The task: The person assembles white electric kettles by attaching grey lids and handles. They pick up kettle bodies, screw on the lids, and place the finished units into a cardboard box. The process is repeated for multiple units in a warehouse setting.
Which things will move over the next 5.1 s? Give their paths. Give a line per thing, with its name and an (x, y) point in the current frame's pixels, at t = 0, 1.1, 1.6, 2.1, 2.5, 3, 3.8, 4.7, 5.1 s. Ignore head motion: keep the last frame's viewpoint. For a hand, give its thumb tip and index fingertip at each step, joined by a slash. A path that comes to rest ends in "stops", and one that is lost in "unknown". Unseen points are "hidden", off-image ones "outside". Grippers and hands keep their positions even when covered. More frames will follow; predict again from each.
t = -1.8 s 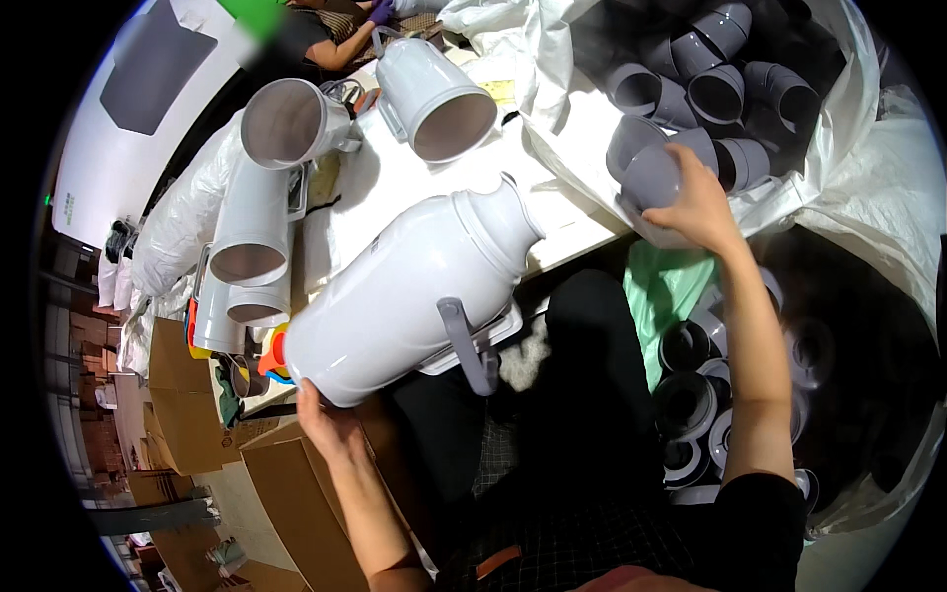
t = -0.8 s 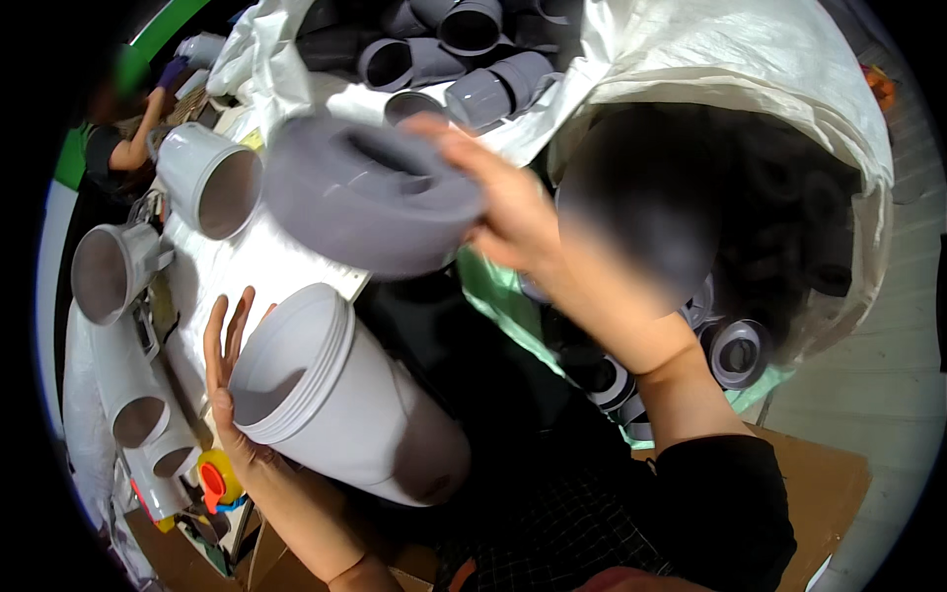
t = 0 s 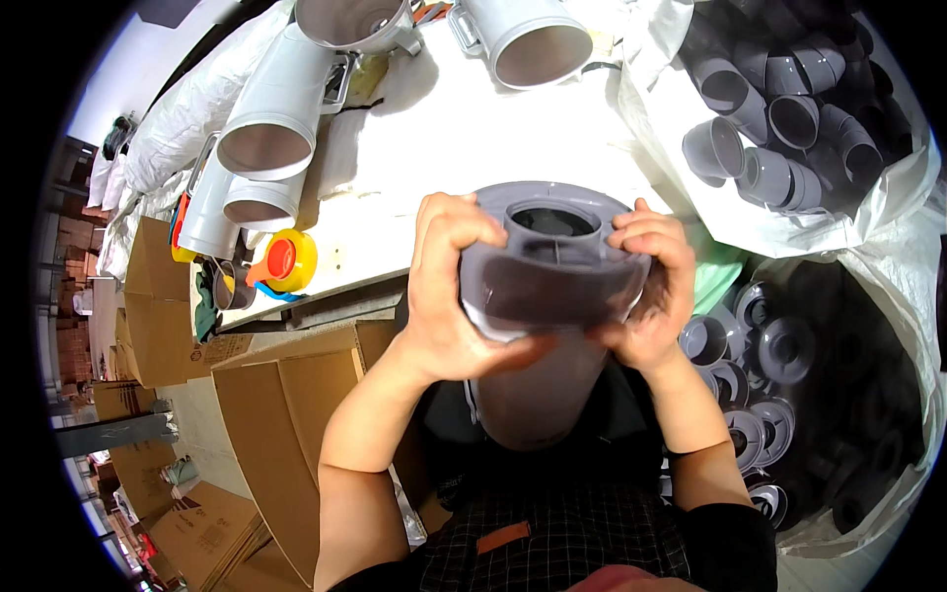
white kettle body: (536, 370) (608, 378) (611, 359) (587, 368) (583, 367) (610, 331) (330, 443) hidden hidden
white kettle body: (525, 37) (525, 37) (525, 37) (525, 37) (525, 37) (525, 37) (525, 37) (419, 236) (416, 220)
grey round screw-on base: (553, 255) (714, 346) (714, 328) (696, 327) (688, 323) (684, 250) hidden hidden hidden
clear plastic bag: hidden hidden (514, 172) (507, 153) (586, 236) (640, 275) (327, 444) hidden hidden
left hand: (539, 322)/(502, 236) (503, 291)/(501, 304) (495, 130)/(510, 140) (494, 145)/(500, 149) (562, 207)/(568, 232) (539, 376)/(548, 376) (326, 449)/(329, 439) (435, 347)/(416, 334) (302, 354)/(305, 320)
right hand: (570, 341)/(624, 241) (788, 308)/(756, 319) (583, 198)/(587, 166) (571, 212)/(580, 183) (605, 223)/(605, 187) (624, 288)/(631, 247) (468, 389)/(456, 381) (455, 329)/(451, 278) (691, 175)/(710, 151)

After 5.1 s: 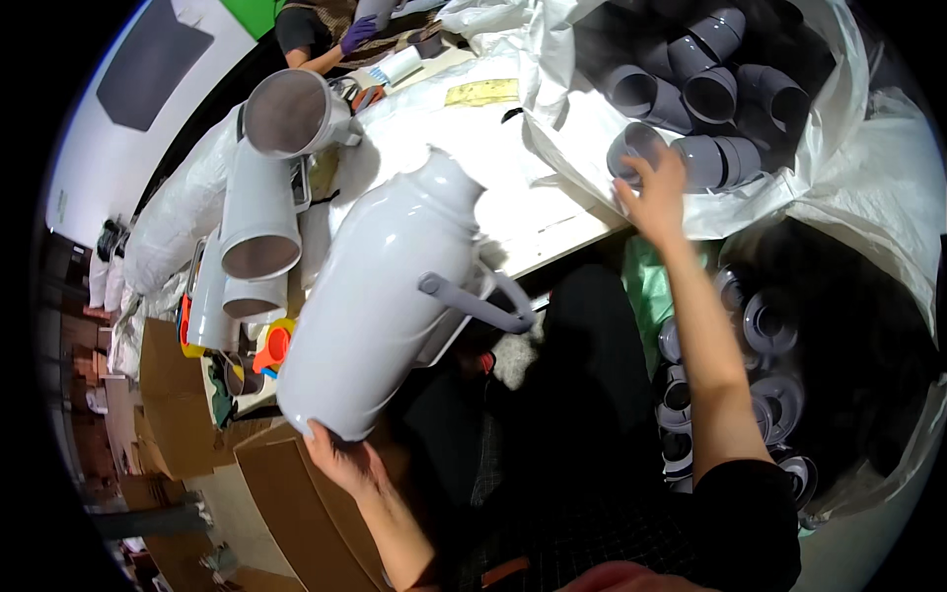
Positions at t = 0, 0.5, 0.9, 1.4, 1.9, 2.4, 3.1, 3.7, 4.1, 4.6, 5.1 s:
white kettle body: (382, 296) (422, 329) (406, 394) (473, 363) (513, 386) (514, 407) (570, 405) (572, 426) (556, 409) (577, 372) (339, 504)
grey cup lid: (636, 152) (554, 260) hidden hidden hidden hidden hidden hidden hidden hidden (401, 536)
grey round screw-on base: hidden hidden (770, 323) (715, 299) (422, 262) (441, 295) (639, 318) (630, 301) (619, 305) (617, 299) (235, 527)
clear plastic bag: hidden hidden hidden hidden hidden hidden hidden (458, 216) (533, 248) (571, 316) (319, 526)
left hand: (307, 420)/(306, 393) (309, 394)/(315, 369) (224, 412)/(266, 370) (393, 273)/(408, 243) (392, 294)/(404, 233) (478, 334)/(421, 281) (458, 352)/(470, 355) (440, 196)/(446, 204) (492, 236)/(500, 251) (477, 416)/(476, 418) (503, 548)/(496, 526)
right hand: (617, 192)/(630, 164) (607, 233)/(565, 199) (608, 390)/(603, 375) (726, 291)/(714, 249) (540, 266)/(524, 200) (492, 346)/(513, 261) (737, 280)/(701, 299) (583, 212)/(569, 224) (528, 266)/(526, 245) (593, 319)/(619, 275) (382, 505)/(344, 463)

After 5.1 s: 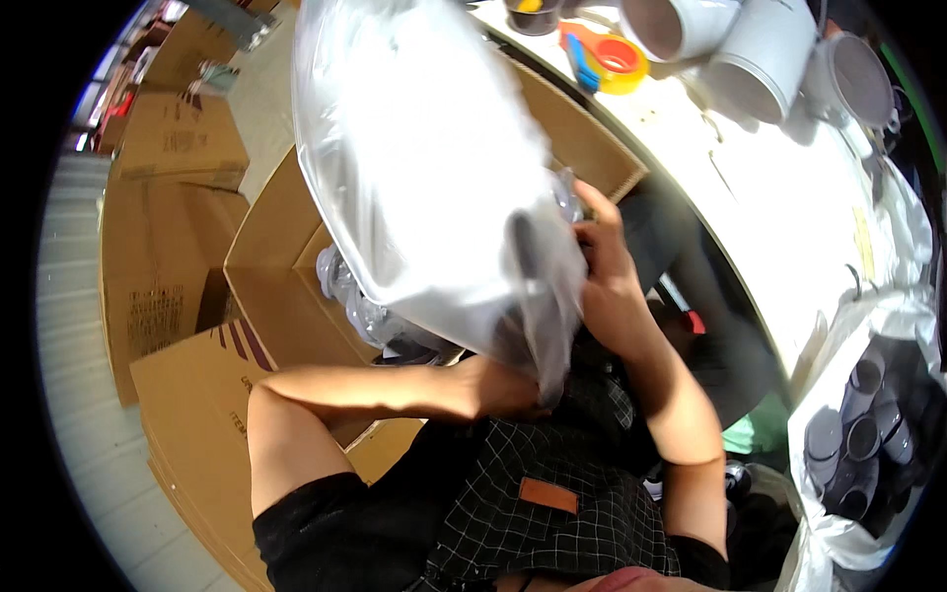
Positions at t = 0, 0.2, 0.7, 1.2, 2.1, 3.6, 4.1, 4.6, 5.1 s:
white kettle body: (436, 178) (394, 180) (405, 223) hidden hidden hidden hidden hidden hidden
white kettle body: (767, 56) (767, 56) (780, 49) (689, 93) (770, 260) (738, 366) (730, 366) (765, 397) (751, 396)
grey cup lid: (530, 318) (410, 216) hidden hidden hidden hidden hidden hidden hidden
grey cup lid: (832, 434) (832, 434) (832, 434) (832, 434) (858, 407) hidden hidden hidden hidden
grey round screw-on base: hidden hidden hidden hidden hidden (841, 332) (818, 329) (805, 418) (781, 439)
clear plastic bag: (436, 178) (392, 175) (405, 223) hidden hidden hidden hidden hidden hidden
left hand: (542, 423)/(560, 401) (401, 251)/(417, 233) (387, 180)/(391, 177) (601, 146)/(600, 134) (677, 134)/(684, 136) (854, 329)/(842, 249) (778, 344)/(829, 302) (741, 289)/(730, 285) (816, 260)/(813, 258)
right hand: (547, 269)/(578, 197) (494, 235)/(509, 193) (771, 104)/(790, 77) (761, 222)/(821, 177) (852, 436)/(869, 394) (859, 410)/(848, 340) (785, 365)/(834, 359) (818, 470)/(806, 466) (820, 455)/(804, 448)

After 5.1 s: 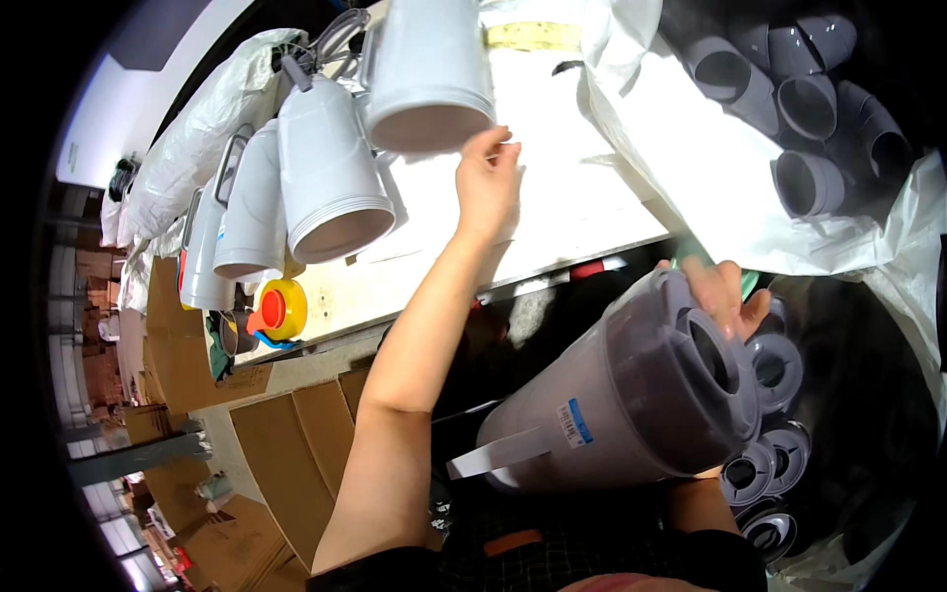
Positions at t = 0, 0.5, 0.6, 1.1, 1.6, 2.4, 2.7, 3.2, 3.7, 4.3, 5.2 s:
white kettle body: (570, 411) (575, 405) (567, 406) (558, 422) (575, 411) (299, 475) (356, 426) hidden hidden hidden hidden
white kettle body: (329, 170) (329, 170) (329, 170) (329, 170) (329, 170) (329, 170) (329, 170) (329, 315) (340, 270) (480, 263) (424, 376)
grey cup lid: hidden hidden hidden hidden hidden (374, 507) (358, 425) hidden hidden hidden hidden
grey cup lid: (803, 184) (803, 184) (803, 184) (803, 184) (803, 184) (803, 184) (803, 184) (803, 184) (803, 184) (778, 187) hidden
grey round screw-on base: (684, 370) (684, 369) (679, 366) (677, 375) (694, 346) (221, 452) hidden hidden hidden hidden hidden
clear plastic bag: hidden (497, 151) (510, 165) (557, 261) (603, 227) (299, 475) (355, 423) hidden hidden hidden hidden
left hand: (515, 152)/(515, 152) (496, 139)/(503, 149) (495, 148)/(507, 160) (520, 241)/(532, 259) (534, 327)/(535, 309) (450, 501)/(456, 499) (340, 430)/(343, 422) (297, 415)/(312, 393) (260, 421)/(270, 385) (338, 371)/(356, 343) (247, 391)/(292, 386)
right hand: (770, 293)/(737, 322) (582, 225)/(571, 230) (546, 237)/(557, 219) (603, 246)/(602, 234) (699, 232)/(701, 214) (365, 484)/(345, 451) (376, 289)/(357, 254) (336, 444)/(310, 412) (559, 314)/(580, 271) (795, 213)/(818, 196) (778, 370)/(814, 358)

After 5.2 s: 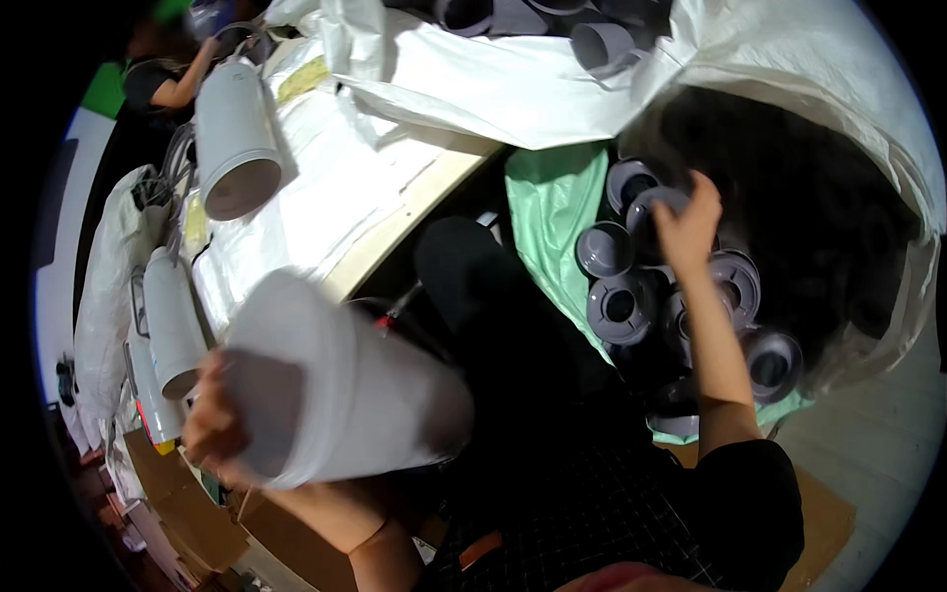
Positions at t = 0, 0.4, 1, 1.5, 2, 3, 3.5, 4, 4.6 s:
white kettle body: (348, 388) (432, 330) (443, 335) (471, 334) (443, 368) (484, 353) (495, 342) (487, 329) (487, 333)
grey round screw-on base: (658, 222) (535, 160) (302, 253) (305, 273) (318, 282) (503, 249) (533, 248) (513, 223) (510, 219)
clear plastic bag: hidden hidden hidden hidden hidden (329, 192) (297, 171) (341, 188) (377, 187)
left hand: (195, 440)/(224, 422) (288, 309)/(276, 242) (286, 355)/(238, 238) (298, 326)/(254, 270) (362, 331)/(281, 299) (330, 187)/(332, 199) (320, 182)/(331, 193) (323, 239)/(334, 242) (349, 207)/(357, 202)
right hand: (661, 215)/(689, 184) (612, 118)/(582, 93) (348, 213)/(354, 134) (375, 199)/(343, 173) (370, 337)/(354, 224) (514, 129)/(509, 155) (370, 221)/(373, 204) (431, 145)/(431, 153) (404, 173)/(408, 185)

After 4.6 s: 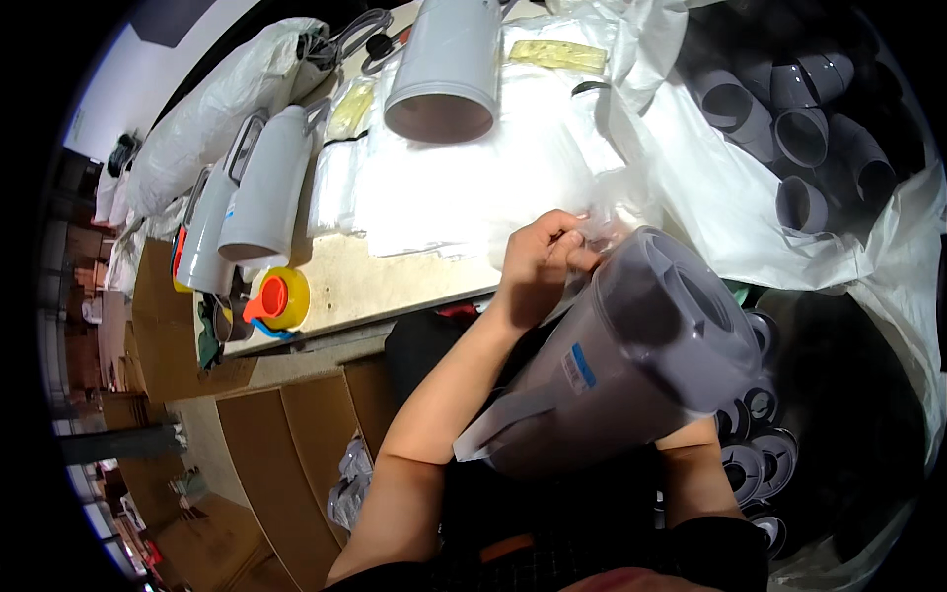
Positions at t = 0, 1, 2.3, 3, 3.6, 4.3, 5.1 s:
white kettle body: (570, 385) (595, 401) (288, 448) hidden hidden hidden hidden
white kettle body: (447, 71) (447, 71) (447, 71) (395, 215) (478, 253) (501, 329) (542, 367)
grey cup lid: (802, 204) (802, 204) (802, 204) (802, 204) (815, 211) (691, 299) hidden
grey round screw-on base: (678, 318) (703, 355) hidden hidden hidden hidden hidden
clear plastic bag: (592, 215) (606, 243) (286, 449) hidden hidden hidden hidden
left hand: (565, 218)/(574, 220) (552, 258)/(550, 230) (252, 476)/(250, 456) (398, 337)/(379, 311) (339, 345)/(352, 318) (382, 368)/(400, 349) (499, 272)/(453, 303)
right hand: (615, 215)/(610, 227) (681, 241)/(685, 237) (387, 403)/(373, 353) (331, 300)/(316, 257) (768, 195)/(814, 183) (747, 366)/(762, 273) (770, 335)/(774, 349)

